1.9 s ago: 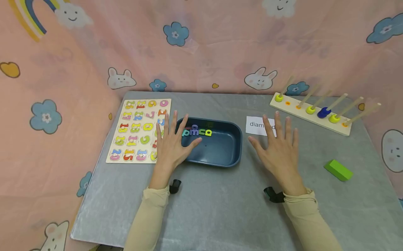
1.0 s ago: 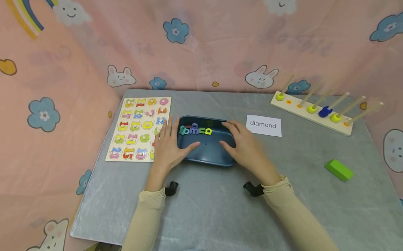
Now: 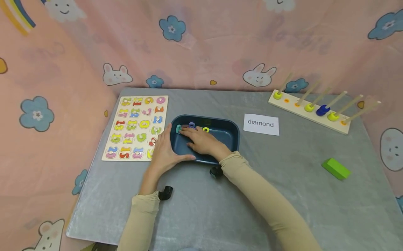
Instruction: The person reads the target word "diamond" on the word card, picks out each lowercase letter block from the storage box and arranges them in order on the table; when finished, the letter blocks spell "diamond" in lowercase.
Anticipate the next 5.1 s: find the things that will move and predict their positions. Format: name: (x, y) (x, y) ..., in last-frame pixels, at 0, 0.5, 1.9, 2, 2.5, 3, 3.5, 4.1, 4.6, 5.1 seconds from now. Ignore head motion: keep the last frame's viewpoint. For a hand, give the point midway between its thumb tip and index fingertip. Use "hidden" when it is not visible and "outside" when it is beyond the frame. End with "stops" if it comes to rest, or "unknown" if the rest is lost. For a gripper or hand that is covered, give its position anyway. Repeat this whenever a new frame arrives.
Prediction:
teal letter d block: (185, 136) (187, 141) (255, 136) (254, 140) (248, 145) stops
right hand: (189, 137) (192, 140) (260, 132) (259, 136) (254, 143) (253, 142) (248, 129) (203, 135) (189, 134) (195, 139)

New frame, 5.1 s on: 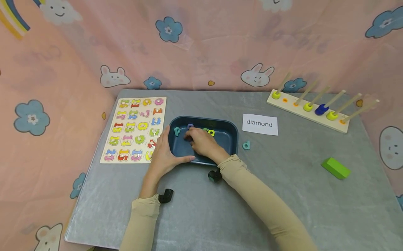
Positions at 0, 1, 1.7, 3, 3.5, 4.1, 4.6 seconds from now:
red letter i block: hidden (204, 131) (254, 133) hidden (252, 146) stops
right hand: (193, 140) (207, 132) (256, 133) (253, 136) (218, 137) (214, 134) (215, 133)

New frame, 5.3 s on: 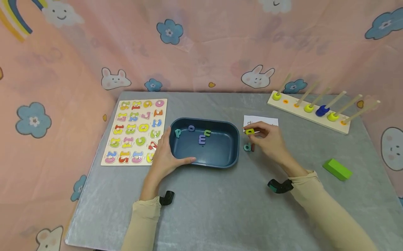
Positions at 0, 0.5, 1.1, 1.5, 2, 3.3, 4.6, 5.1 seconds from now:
yellow letter a block: (249, 131) (260, 141) (258, 148) (258, 148) hidden (259, 148) stops
purple letter m block: (202, 139) (202, 139) (202, 139) (202, 139) (202, 139) (204, 142) (268, 143) (269, 148)
right hand: (251, 132) (263, 141) (264, 146) (263, 143) (237, 134) (206, 141) (276, 140) (275, 145)

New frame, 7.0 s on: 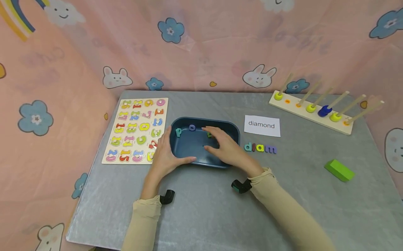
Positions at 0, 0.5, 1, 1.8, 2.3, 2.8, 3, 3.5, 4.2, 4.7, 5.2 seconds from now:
purple letter o block: (192, 128) (190, 130) (189, 132) (203, 148) (213, 141) (249, 145) (265, 145) (282, 150) stops
right hand: (210, 137) (196, 136) (195, 138) (207, 151) (218, 141) (252, 145) (266, 146) (286, 149) (264, 142) (222, 142) (215, 140)

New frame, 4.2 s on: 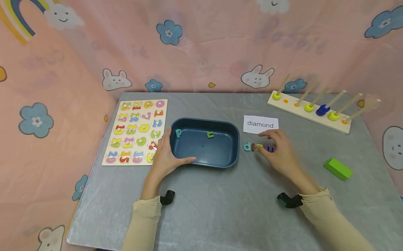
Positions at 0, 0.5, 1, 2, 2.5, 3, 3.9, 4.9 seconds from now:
green letter n block: (210, 135) (210, 135) (209, 134) (213, 136) (255, 134) (283, 140) (288, 150) (288, 150)
right hand: (262, 142) (221, 142) (214, 141) (219, 138) (259, 133) (290, 139) (292, 148) (252, 136)

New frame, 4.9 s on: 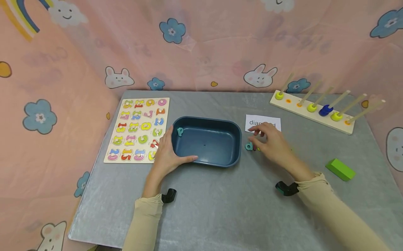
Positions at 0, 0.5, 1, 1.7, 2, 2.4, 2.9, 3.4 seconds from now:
teal letter d block: (180, 131) (180, 131) (179, 131) (193, 144) (201, 146) (212, 144) (269, 134) (300, 147)
right hand: (254, 135) (206, 136) (190, 136) (197, 142) (205, 146) (215, 146) (271, 135) (305, 143)

